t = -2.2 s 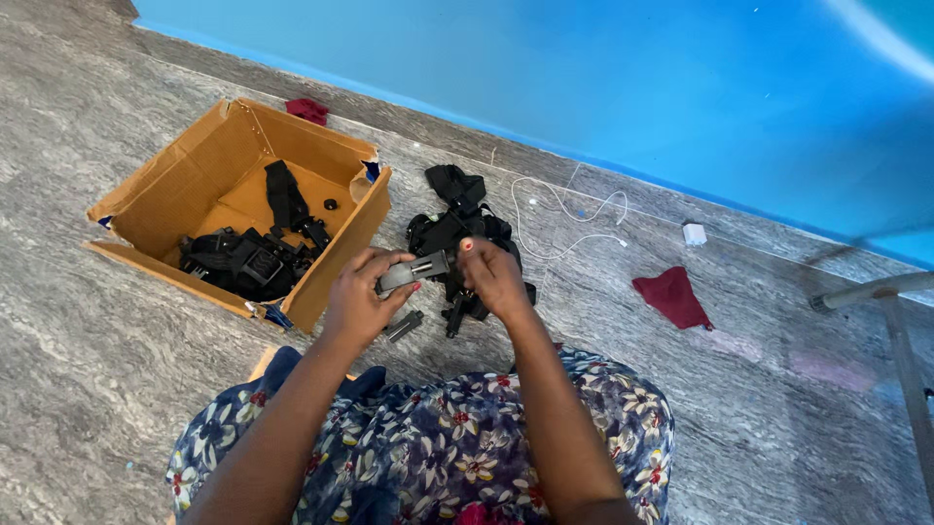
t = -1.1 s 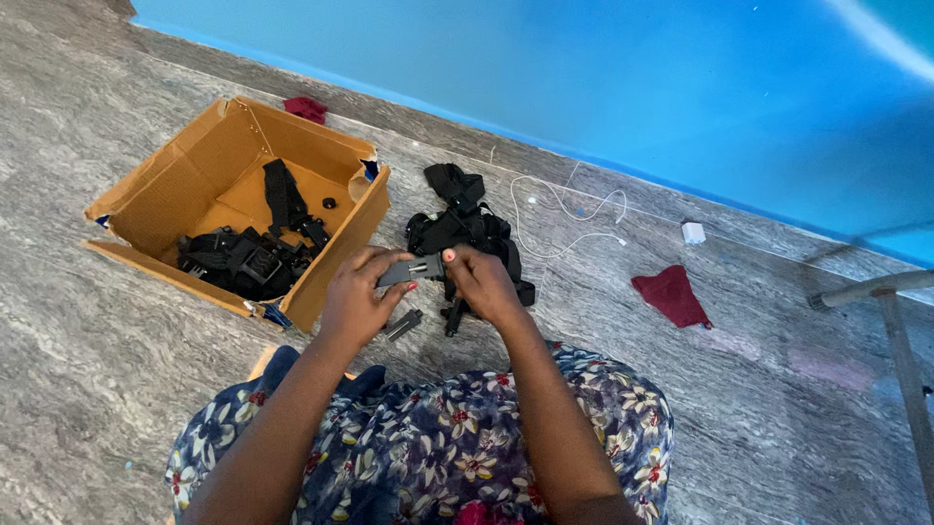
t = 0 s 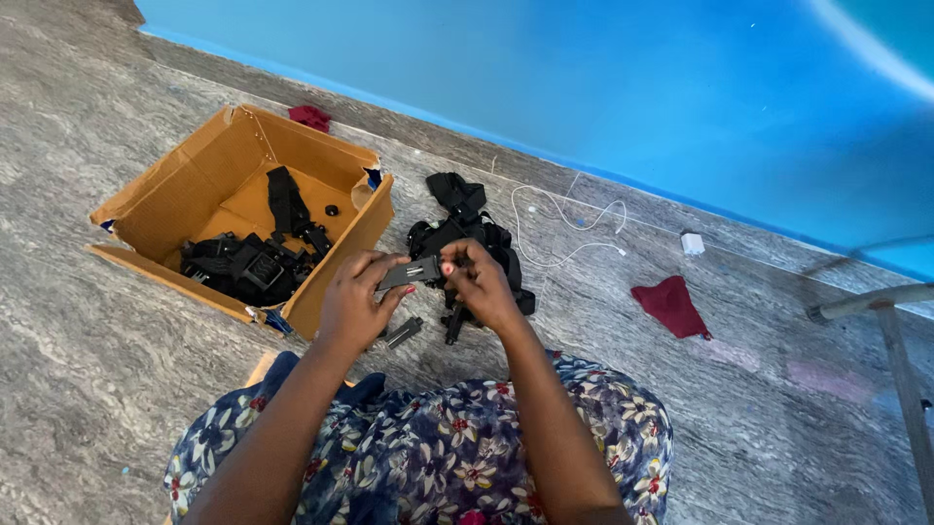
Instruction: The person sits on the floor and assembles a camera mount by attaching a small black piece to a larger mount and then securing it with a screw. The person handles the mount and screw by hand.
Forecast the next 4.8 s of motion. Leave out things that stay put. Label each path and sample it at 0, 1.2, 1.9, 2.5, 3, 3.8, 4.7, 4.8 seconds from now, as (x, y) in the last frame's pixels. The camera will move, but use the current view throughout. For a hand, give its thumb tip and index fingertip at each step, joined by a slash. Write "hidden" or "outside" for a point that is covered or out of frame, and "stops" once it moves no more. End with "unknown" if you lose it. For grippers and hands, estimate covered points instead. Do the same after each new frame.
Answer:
black phone clamp mount: (410, 273) (413, 247) (391, 256) (386, 252) stops
left hand: (408, 292)/(405, 260) (372, 257)/(358, 223) (378, 260)/(377, 244) (370, 260)/(368, 244) (378, 263)/(376, 250) (377, 264)/(375, 252) (369, 254)/(375, 258) (370, 256)/(375, 256)

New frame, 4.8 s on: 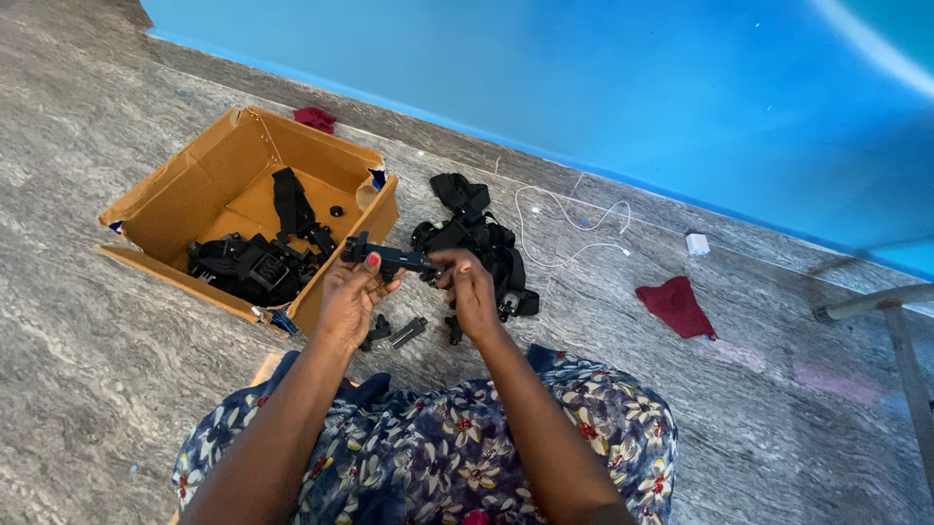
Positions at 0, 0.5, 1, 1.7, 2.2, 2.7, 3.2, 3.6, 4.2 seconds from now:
left hand: (375, 258)/(380, 258) (378, 261)/(370, 267) (373, 260)/(368, 266) (374, 263)/(365, 275) (375, 260)/(376, 247) (375, 261)/(377, 250) (376, 262)/(375, 252) (386, 265)/(387, 258) (401, 274)/(392, 251)
right hand: (463, 258)/(438, 263) (473, 257)/(444, 258) (465, 264)/(438, 263) (459, 265)/(436, 257) (457, 269)/(444, 247) (440, 271)/(431, 262) (436, 273)/(441, 250) (446, 264)/(440, 268) (447, 262)/(443, 265)

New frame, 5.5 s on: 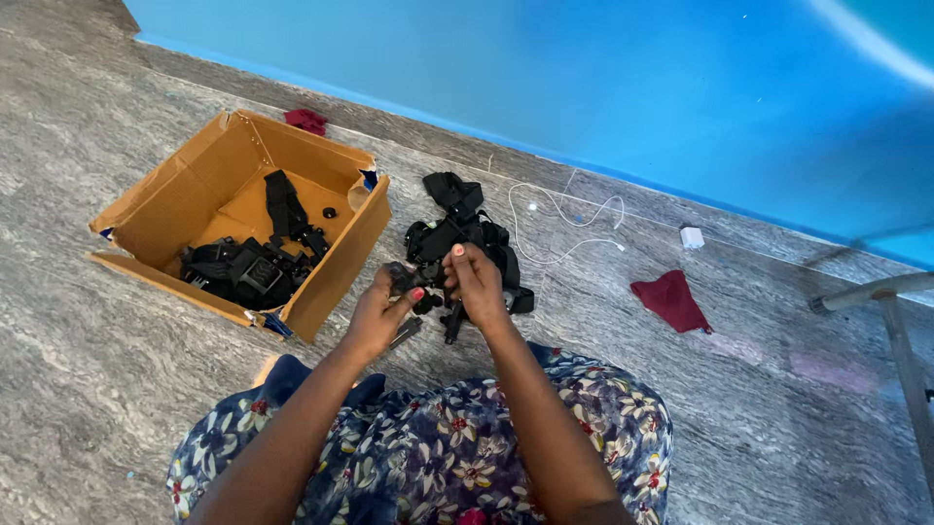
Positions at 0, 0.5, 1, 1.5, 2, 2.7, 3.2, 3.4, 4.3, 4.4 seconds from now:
black phone clamp mount: (419, 279) (428, 294) (429, 286) (404, 290) (405, 288) (418, 285) (429, 291) (421, 285) hidden hidden
left hand: (424, 294)/(409, 278) (424, 310)/(425, 279) (434, 299)/(422, 296) (393, 269)/(400, 285) (399, 274)/(400, 277) (421, 290)/(408, 276) (416, 311)/(418, 279) (400, 297)/(411, 268) (375, 286)/(372, 270) (381, 328)/(391, 295)
right hand: (456, 249)/(445, 266) (440, 264)/(429, 293) (439, 263)/(440, 295) (418, 279)/(418, 269) (439, 258)/(429, 265) (433, 272)/(429, 279) (437, 279)/(426, 306) (441, 276)/(422, 299) (421, 344)/(405, 317) (422, 343)/(396, 318)

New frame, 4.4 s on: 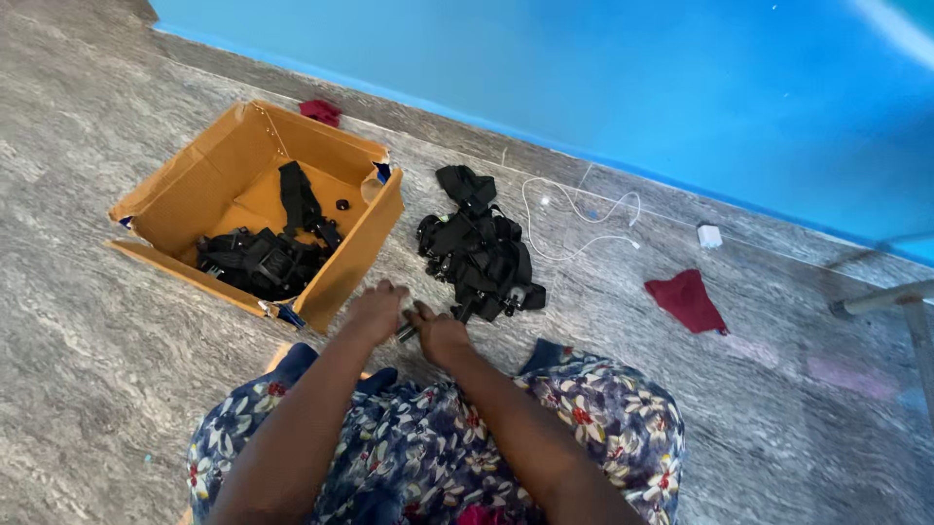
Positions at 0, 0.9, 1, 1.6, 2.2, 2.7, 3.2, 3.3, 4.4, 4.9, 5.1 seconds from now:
black clamp half with metal rods: (409, 327) (437, 262) (444, 256) (440, 246) (432, 263) (433, 266) (439, 267) (439, 269) stops
small black clamp base piece: (380, 313) (385, 260) (370, 251) (385, 265) (390, 268) (395, 273) (397, 273) stops
left hand: (392, 320)/(402, 287) (374, 243)/(385, 240) (350, 233)/(368, 228) (385, 252)/(395, 239) (417, 281)/(410, 238) (419, 288)/(413, 253) (424, 291)/(415, 257) (424, 292)/(413, 259) (421, 295)/(410, 258) (419, 297)/(408, 261) (413, 298)/(406, 260)
right hand: (433, 336)/(407, 310) (444, 264)/(441, 266) (457, 252)/(445, 259) (457, 249)/(451, 238) (446, 255)/(436, 252) (447, 257)/(439, 253) (446, 261)/(439, 254) (444, 261)/(438, 255) (446, 262)/(438, 259) stops

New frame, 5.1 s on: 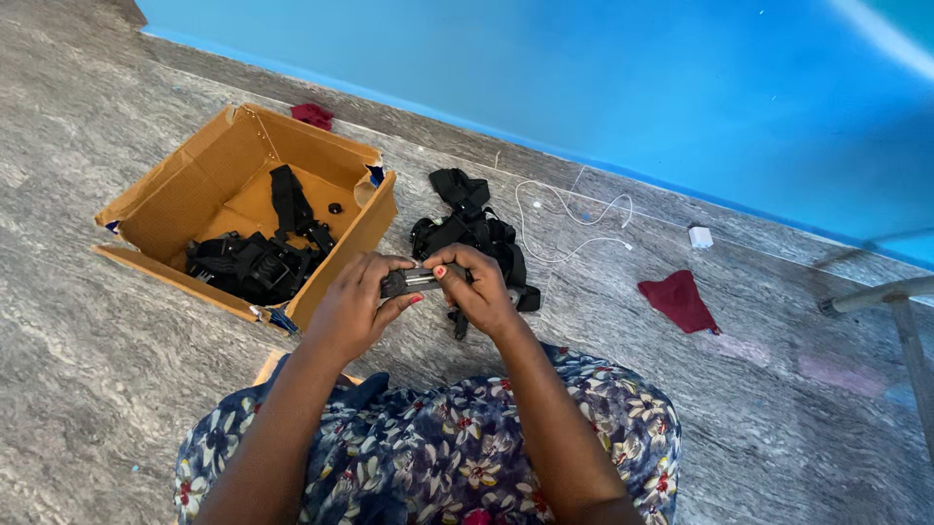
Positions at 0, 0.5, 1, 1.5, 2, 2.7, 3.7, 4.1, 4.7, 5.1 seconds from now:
black clamp half with metal rods: (432, 277) (431, 275) (435, 263) (431, 259) (448, 266) (449, 274) (448, 268) (441, 278) (445, 281) (449, 278)
small black clamp base piece: (395, 283) (399, 284) (391, 275) (387, 271) (422, 314) (428, 322) stops
left hand: (410, 302)/(402, 263) (414, 301)/(403, 265) (407, 289)/(393, 259) (398, 286)/(387, 257) (418, 281)/(444, 295) (421, 286)/(453, 302) stops
right hand: (440, 268)/(431, 266) (439, 263)/(432, 262) (469, 244)/(459, 230) (456, 251)/(455, 252) (471, 237)/(467, 235) (460, 246)/(457, 243) (472, 244)/(461, 234) (457, 253)/(460, 244) (458, 253)/(457, 225) (457, 252)/(463, 234)

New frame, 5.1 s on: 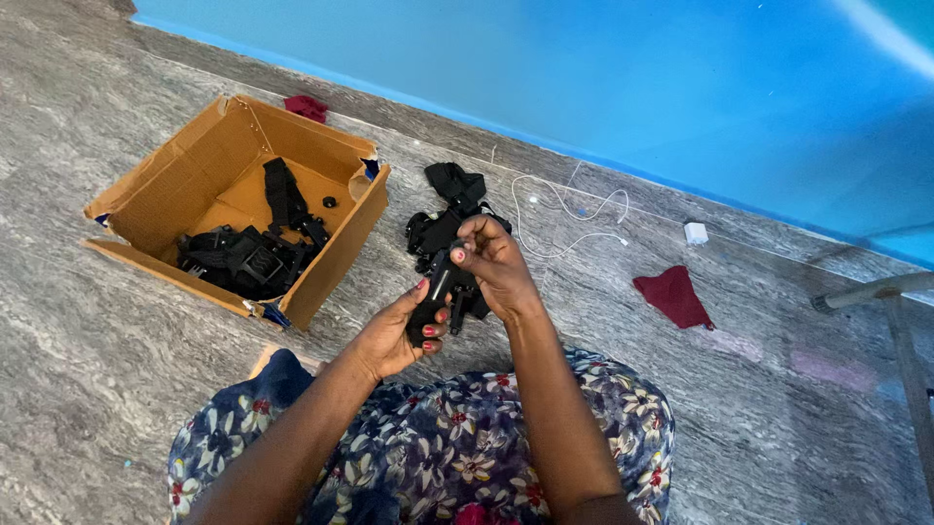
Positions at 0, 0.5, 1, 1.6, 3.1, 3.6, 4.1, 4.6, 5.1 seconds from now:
right hand: (451, 248)/(458, 229) (472, 237)/(465, 219) (467, 241)/(461, 222) (470, 234)/(459, 220) (460, 237)/(450, 222) (461, 243)/(452, 225) (444, 250)/(450, 231) (462, 240)/(453, 224) (458, 246)/(451, 228)

